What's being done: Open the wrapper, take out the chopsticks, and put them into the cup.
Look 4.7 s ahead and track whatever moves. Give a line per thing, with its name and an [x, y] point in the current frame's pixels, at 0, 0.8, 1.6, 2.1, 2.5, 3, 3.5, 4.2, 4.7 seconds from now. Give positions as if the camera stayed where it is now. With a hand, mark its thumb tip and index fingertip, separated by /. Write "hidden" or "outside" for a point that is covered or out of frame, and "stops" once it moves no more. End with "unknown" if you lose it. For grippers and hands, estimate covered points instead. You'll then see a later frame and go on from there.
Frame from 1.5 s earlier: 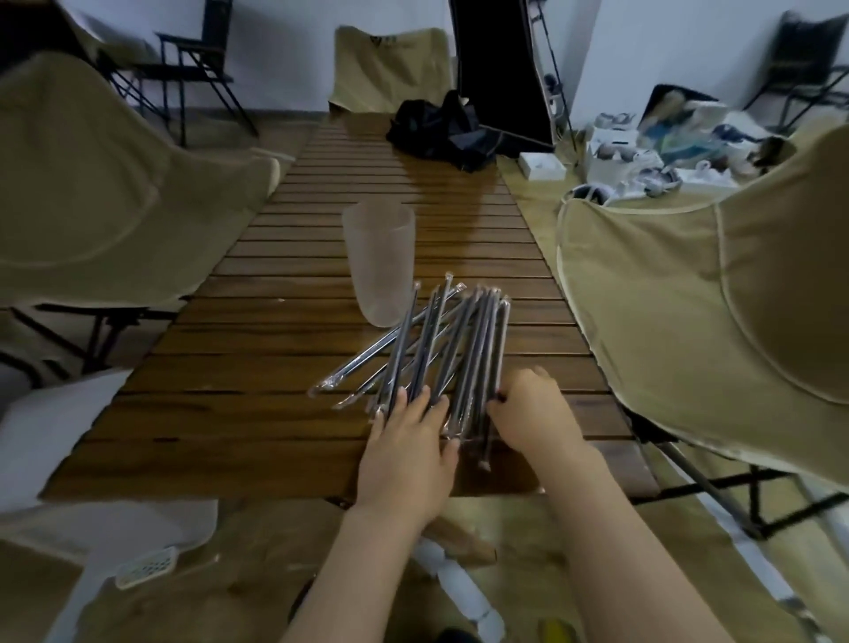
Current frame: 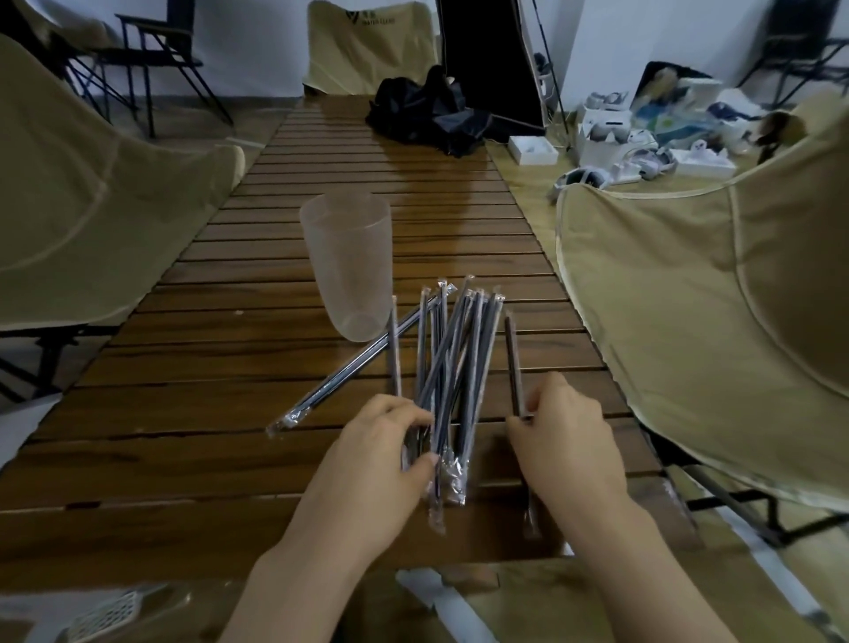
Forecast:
frosted plastic cup: [350, 265] [350, 265] [318, 291] [333, 350] [328, 343] stops
black straw-like chopstick: [519, 414] [516, 413] [520, 398] [475, 399] [453, 308] [486, 326] [406, 439] [348, 461] [338, 465]
left hand: [440, 442]/[444, 387] [371, 362]/[312, 293] [369, 324]/[296, 294] [381, 416]/[239, 344] [462, 395]/[484, 331] [500, 400]/[523, 345] [501, 444]/[497, 414] [429, 436]/[427, 446] [428, 424]/[431, 431]
right hand: [518, 407]/[532, 400] [521, 416]/[535, 423] [523, 407]/[551, 427] [489, 411]/[504, 433] [509, 365]/[523, 371] [567, 365]/[551, 355] [506, 416]/[491, 422] [449, 434]/[444, 441] [457, 432]/[446, 437]

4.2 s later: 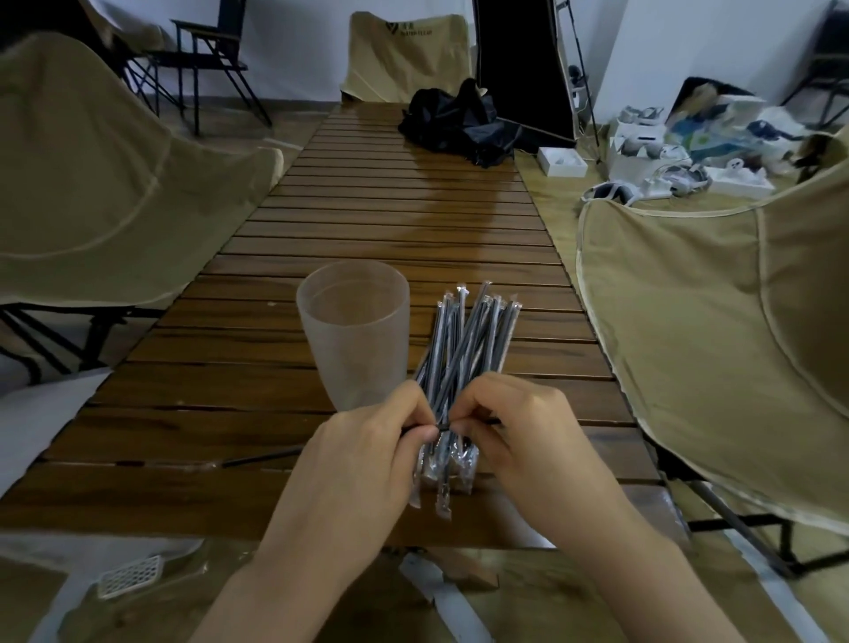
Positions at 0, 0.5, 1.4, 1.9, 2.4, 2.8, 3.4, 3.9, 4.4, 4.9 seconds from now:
black straw-like chopstick: [365, 440] [355, 442] [352, 446] [357, 426] [359, 429] [353, 440] [354, 425] [357, 414] [350, 415] [241, 405]
left hand: [438, 423]/[436, 432] [438, 413]/[440, 419] [440, 423]/[447, 423] [428, 417]/[434, 406] [431, 415]/[445, 397] [432, 420]/[444, 404] [428, 429]/[443, 403] [419, 439]/[436, 416] [405, 435]/[423, 409] [276, 420]/[299, 406]
right hand: [457, 425]/[452, 430] [464, 423]/[453, 425] [458, 432]/[446, 427] [460, 403]/[457, 406] [457, 410]/[450, 412] [465, 423]/[454, 420] [462, 405]/[450, 419] [464, 404]/[458, 415] [440, 421]/[438, 429] [347, 419]/[348, 440]

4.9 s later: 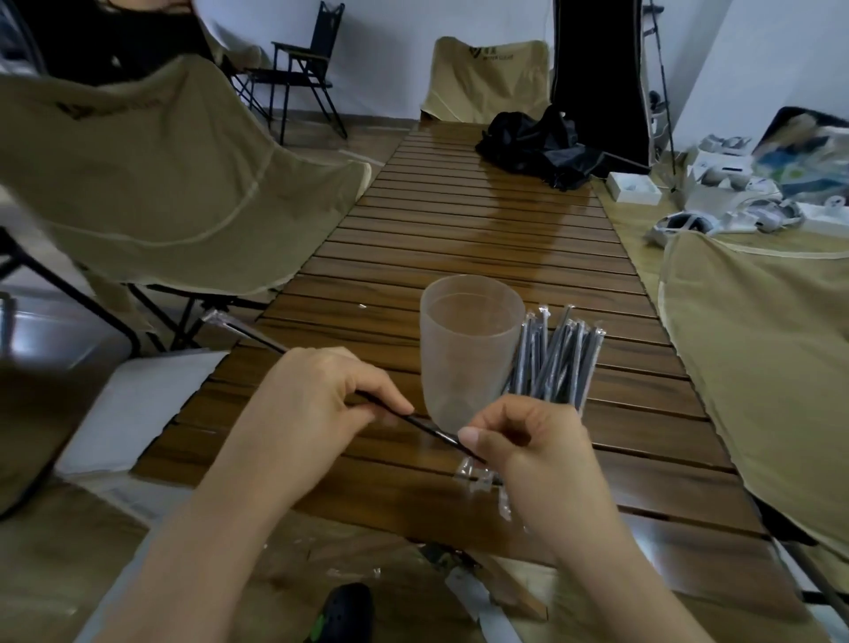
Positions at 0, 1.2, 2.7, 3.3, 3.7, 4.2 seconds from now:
black straw-like chopstick: [369, 398] [213, 404] [268, 416] [246, 398] [238, 395] [282, 409]
left hand: [395, 415]/[422, 406] [278, 400]/[285, 388] [339, 387]/[329, 433] [308, 393]/[306, 401] [296, 390]/[295, 387] [320, 412]/[324, 406]
right hand: [460, 424]/[463, 444] [393, 422]/[391, 416] [389, 401]/[370, 413] [388, 410]/[385, 417] [376, 437]/[362, 390] [368, 426]/[351, 422]

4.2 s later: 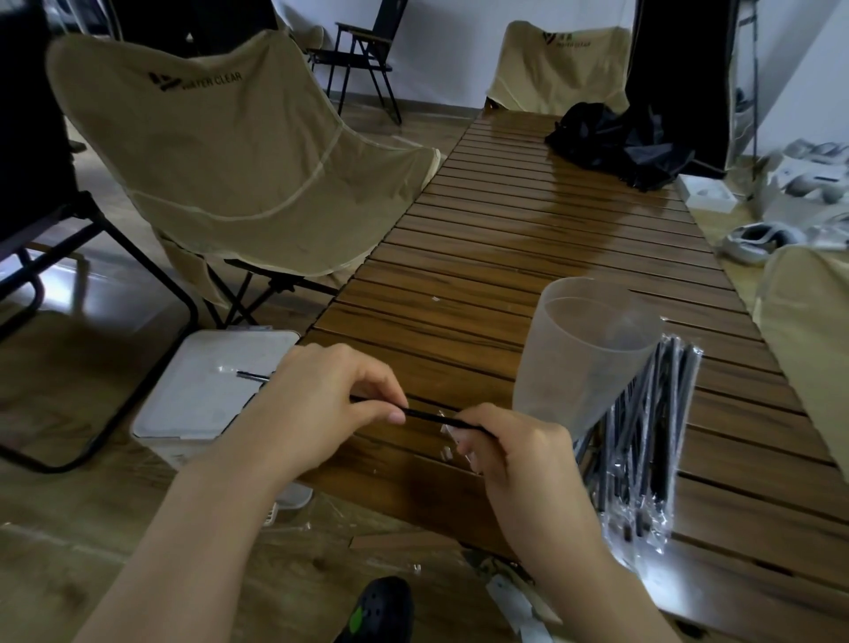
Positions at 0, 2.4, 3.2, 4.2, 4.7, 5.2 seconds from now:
frosted plastic cup: [582, 357] [582, 357] [582, 357] [474, 308] [487, 312] [487, 312]
black straw-like chopstick: [371, 403] [628, 347] [605, 349] [503, 288] [519, 283] [519, 283]
black straw-like chopstick: hidden hidden [680, 384] [610, 415] [598, 411] [665, 383]
clear plastic wrapper: hidden [458, 394] [485, 392] stops
left hand: [413, 411]/[417, 405] [461, 394]/[487, 391] [543, 438]/[519, 390] [505, 371]/[443, 313] [537, 405]/[530, 375] [657, 430]/[684, 380]
right hand: [460, 431]/[442, 424] [671, 340]/[660, 315] [609, 476]/[628, 443] [618, 466]/[600, 433] [646, 470]/[625, 443] [750, 426]/[762, 436]

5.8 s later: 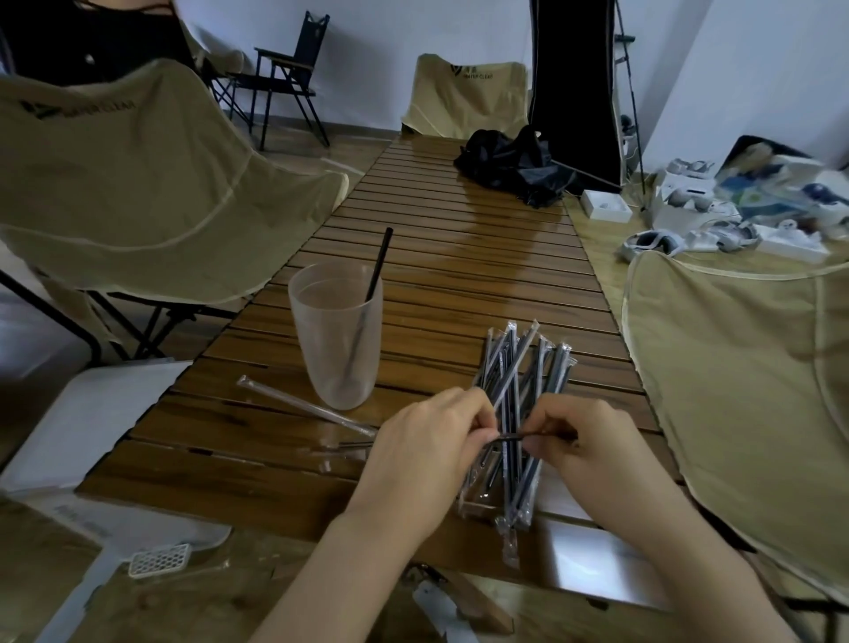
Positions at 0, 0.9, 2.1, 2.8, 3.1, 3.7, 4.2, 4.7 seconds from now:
black straw-like chopstick: [451, 440] [394, 422] [388, 409] [357, 406] [335, 403] [287, 414] [178, 403] [241, 412]
left hand: [506, 428]/[506, 425] [474, 404]/[481, 408] [480, 405]/[480, 411] [433, 402]/[437, 397] [417, 424]/[421, 420] [370, 393]/[374, 396] [258, 376]/[264, 376] [308, 393]/[308, 392]
right hand: [526, 440]/[525, 451] [500, 417]/[482, 417] [499, 403]/[489, 413] [462, 419]/[450, 423] [459, 434]/[437, 436] [422, 429]/[395, 424] [382, 433]/[368, 430] [391, 433]/[375, 435]

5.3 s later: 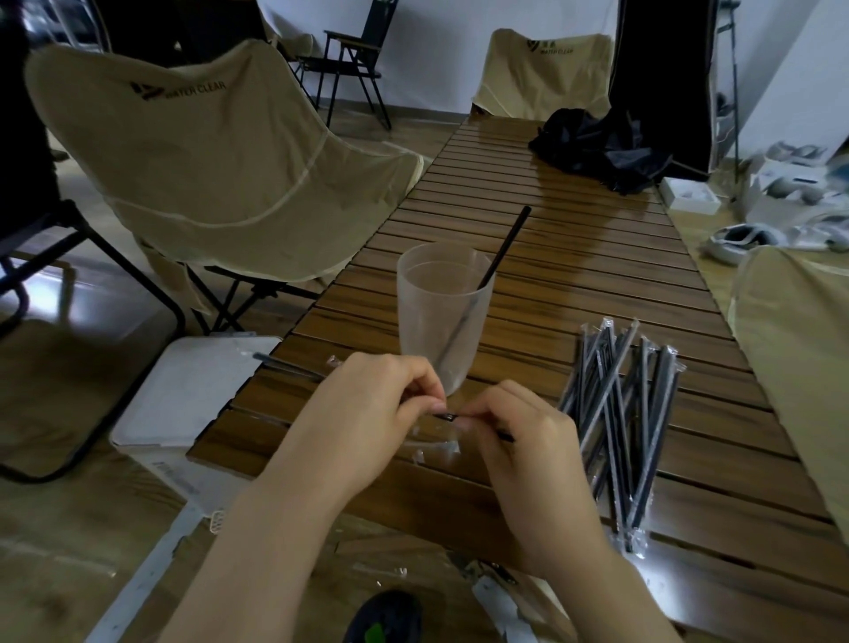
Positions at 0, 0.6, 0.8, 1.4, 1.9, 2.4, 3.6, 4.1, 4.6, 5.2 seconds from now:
black straw-like chopstick: [385, 396] [392, 388] [393, 386] [402, 394] [382, 382] [392, 399] [395, 390] [318, 384] [342, 391] [324, 406]
left hand: [450, 398]/[451, 398] [467, 383]/[468, 390] [469, 380]/[469, 389] [479, 396]/[480, 386] [463, 401]/[474, 393] [462, 398]/[470, 397] [453, 418]/[470, 394] [375, 384]/[394, 369] [401, 380]/[420, 365] [387, 397]/[403, 385]
right hand: [457, 422]/[449, 416] [482, 402]/[475, 411] [486, 404]/[481, 411] [498, 400]/[487, 408] [494, 399]/[488, 409] [468, 415]/[466, 416] [502, 406]/[492, 422] [495, 422]/[487, 424] [497, 424]/[480, 422] [482, 419]/[478, 419]

